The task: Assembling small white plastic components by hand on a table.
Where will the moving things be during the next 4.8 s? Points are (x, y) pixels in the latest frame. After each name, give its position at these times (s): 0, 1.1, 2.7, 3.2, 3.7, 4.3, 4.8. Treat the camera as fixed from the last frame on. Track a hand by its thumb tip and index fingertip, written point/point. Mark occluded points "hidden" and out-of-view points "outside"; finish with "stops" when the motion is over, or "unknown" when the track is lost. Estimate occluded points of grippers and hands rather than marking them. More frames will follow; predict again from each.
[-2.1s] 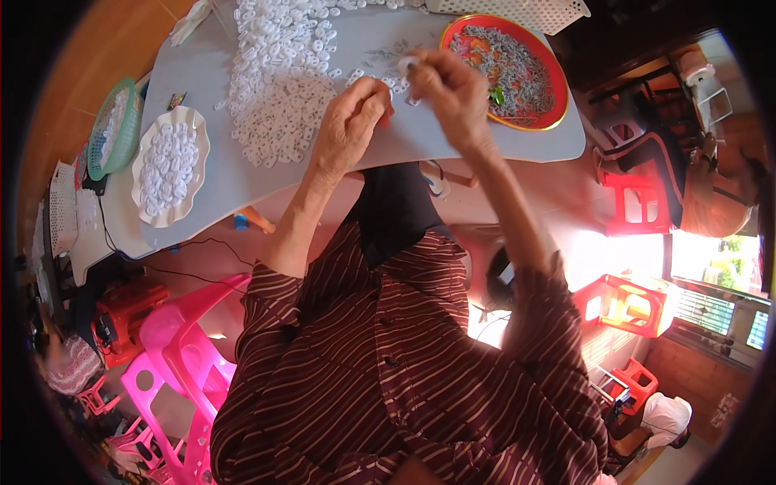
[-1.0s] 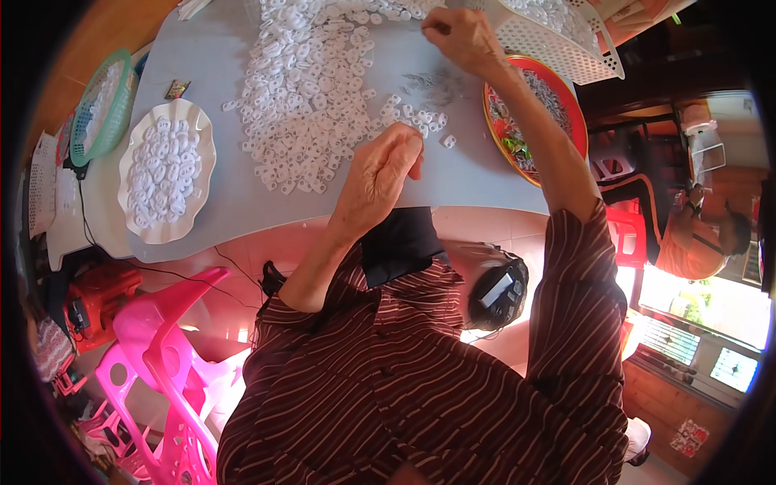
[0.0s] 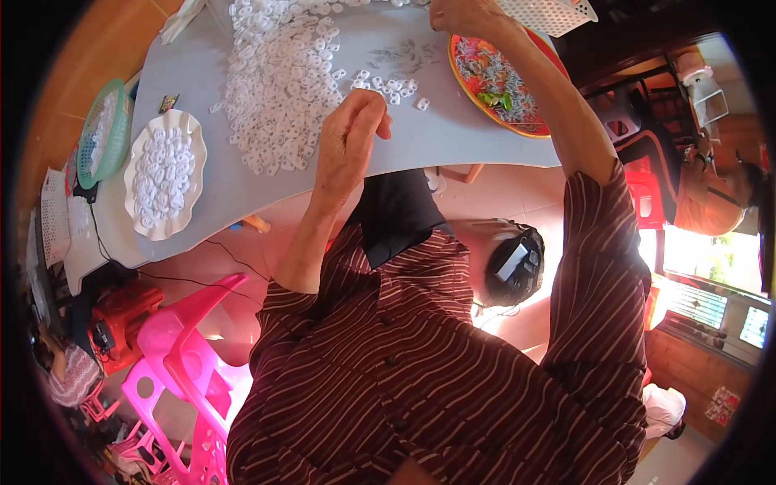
white plastic base with holes: hidden hidden hidden (335, 29) (349, 66) (391, 80) (387, 81)
small metal pin: hidden hidden (379, 101) (380, 101) (376, 99) (390, 85) (389, 87)
left hand: (375, 101)/(385, 114) (301, 85)/(304, 83) (317, 37)/(320, 33) (338, 49)/(343, 43) (345, 66)/(341, 62) (385, 80)/(403, 57) (381, 85)/(385, 65)
right hand: (437, 15)/(440, 17) (365, 56)/(369, 51) (393, 109)/(385, 96) (392, 108)/(386, 96) (386, 106)/(388, 95) (399, 92)/(396, 81) (396, 94)/(394, 89)

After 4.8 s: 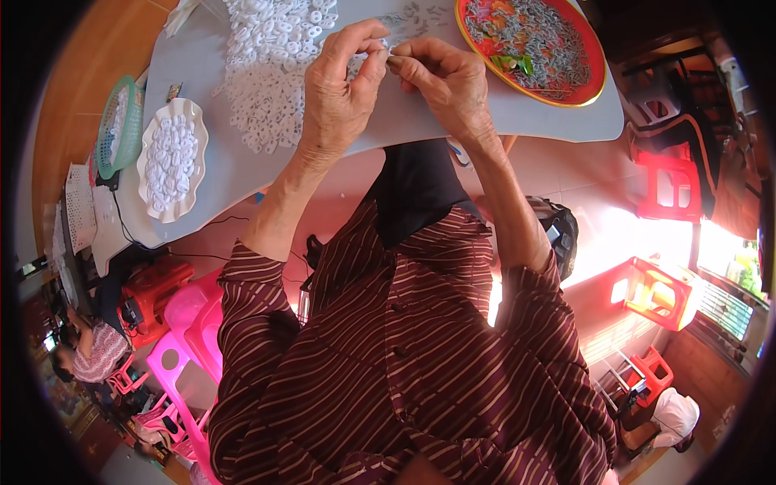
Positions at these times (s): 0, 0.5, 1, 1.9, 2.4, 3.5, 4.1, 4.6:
white plastic base with holes: (386, 48) (387, 65) (390, 71) (394, 77) (389, 74) (389, 68) stops
left hand: (378, 54)/(380, 32) (381, 65)/(381, 61) (384, 71)/(384, 74) (388, 76)/(391, 77) (381, 75)/(383, 79) (334, 48)/(333, 43) (327, 28)/(328, 22) (338, 26)/(334, 21)
right hand: (397, 62)/(396, 57) (406, 56)/(400, 45) (402, 60)/(403, 33) (395, 65)/(395, 67) (393, 59)/(392, 68) stops

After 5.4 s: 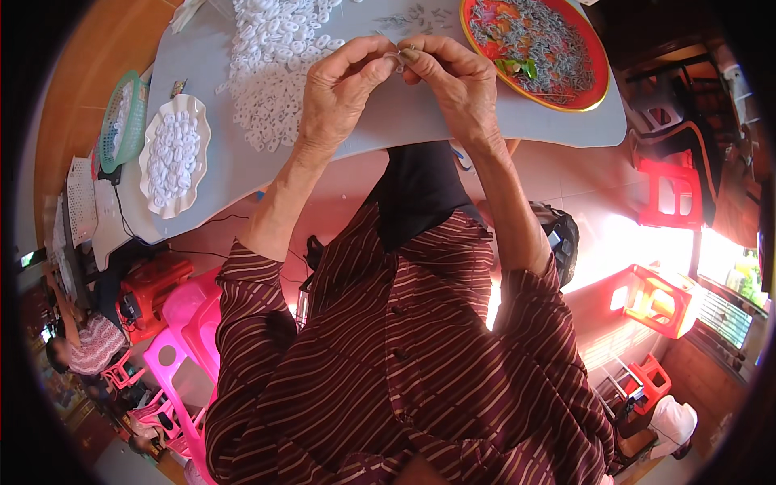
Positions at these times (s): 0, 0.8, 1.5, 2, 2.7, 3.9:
left hand: (392, 60)/(392, 54) (382, 37)/(390, 29) (395, 47)/(391, 57) (390, 45)/(388, 54) (387, 47)/(389, 62) (386, 50)/(390, 68)
right hand: (411, 53)/(403, 49) (404, 61)/(414, 35) (404, 59)/(407, 39) (402, 63)/(406, 39) (393, 75)/(398, 52) (408, 55)/(400, 53)

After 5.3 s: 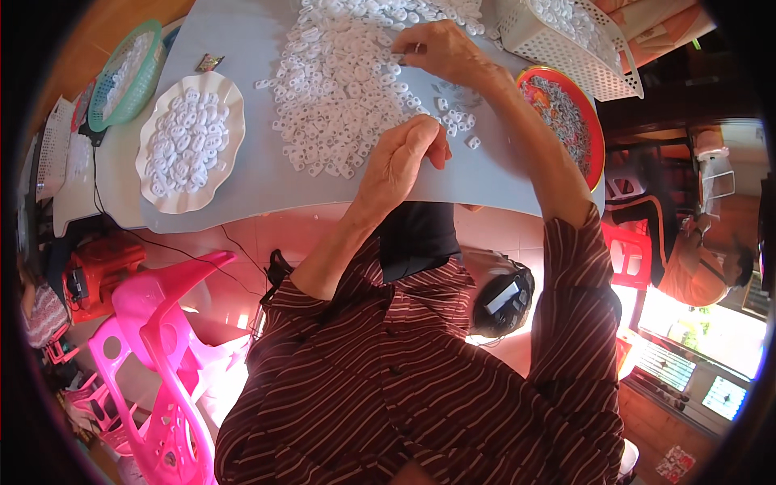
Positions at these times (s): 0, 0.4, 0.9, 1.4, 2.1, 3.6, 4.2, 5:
white plastic base with holes: hidden hidden (399, 57) (434, 91) (434, 113) hidden hidden (451, 145)
small metal pin: hidden hidden hidden hidden hidden hidden (447, 83) (454, 130)
left hand: (430, 121)/(436, 156) (432, 123)/(443, 151) (428, 117)/(439, 141) (431, 101)/(430, 98) (433, 117)/(432, 113) (436, 129)/(440, 135) (435, 125)/(441, 132) (444, 139)/(442, 147)
right hand: (406, 52)/(398, 44) (405, 50)/(396, 44) (409, 57)/(400, 54) (452, 98)/(439, 93) (448, 115)/(440, 114) (443, 77)/(442, 75) (456, 92)/(455, 91) (462, 135)/(464, 115)

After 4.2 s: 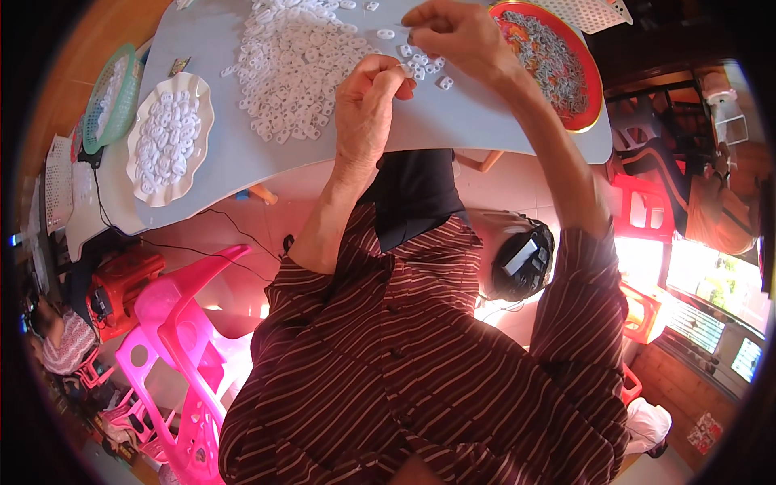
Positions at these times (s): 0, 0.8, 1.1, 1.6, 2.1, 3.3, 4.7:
white plastic base with holes: hidden (421, 90) (421, 89) (422, 91) (419, 82) (424, 71) (425, 69)
white oval plastic cap: hidden hidden hidden hidden hidden (380, 32) (429, 54)
small metal pin: (406, 29) (421, 73) (422, 78) (418, 82) hidden hidden hidden
left hand: (398, 71)/(406, 77) (412, 85)/(412, 94) (415, 86)/(412, 94) (417, 91)/(412, 94) (417, 86)/(414, 87) (380, 34)/(382, 24) (424, 50)/(414, 61)
right hand: (417, 36)/(417, 36) (430, 76)/(430, 57) (432, 79)/(435, 59) (428, 82)/(422, 81) (434, 71)/(428, 80) (431, 72)/(425, 72) (433, 74)/(440, 48)

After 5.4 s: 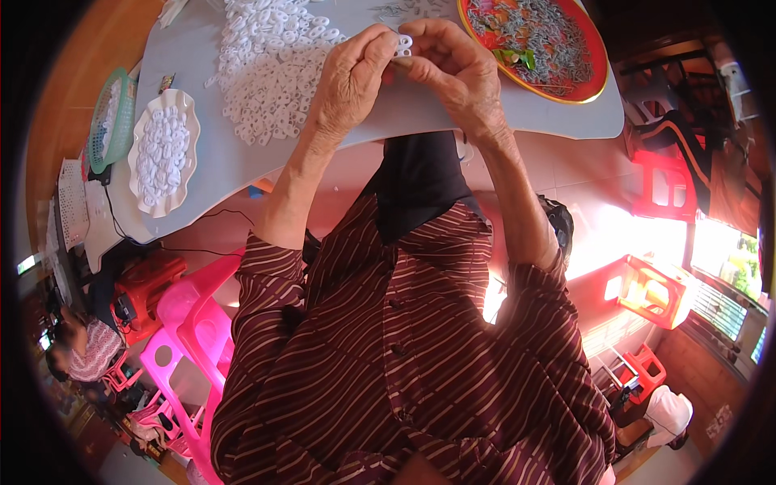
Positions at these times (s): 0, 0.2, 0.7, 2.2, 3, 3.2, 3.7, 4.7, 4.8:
white oval plastic cap: (404, 41) (404, 48) (409, 54) outside hidden hidden hidden hidden hidden
white plastic base with holes: hidden hidden hidden hidden (351, 10) (349, 20) (372, 48) (376, 56) (375, 57)
left hand: (394, 35)/(394, 46) (392, 40)/(393, 51) (396, 46)/(396, 57) (393, 64)/(398, 73) (369, 67)/(381, 78) (351, 56)/(370, 62) (364, 47)/(376, 52) (382, 63)/(383, 74) (381, 63)/(383, 74)
right hand: (403, 61)/(405, 36) (396, 68)/(401, 40) (401, 70)/(410, 51) outside (355, 5)/(351, 2) (365, 20)/(352, 17) (381, 40)/(373, 41) (392, 4)/(387, 4) (390, 2)/(387, 1)

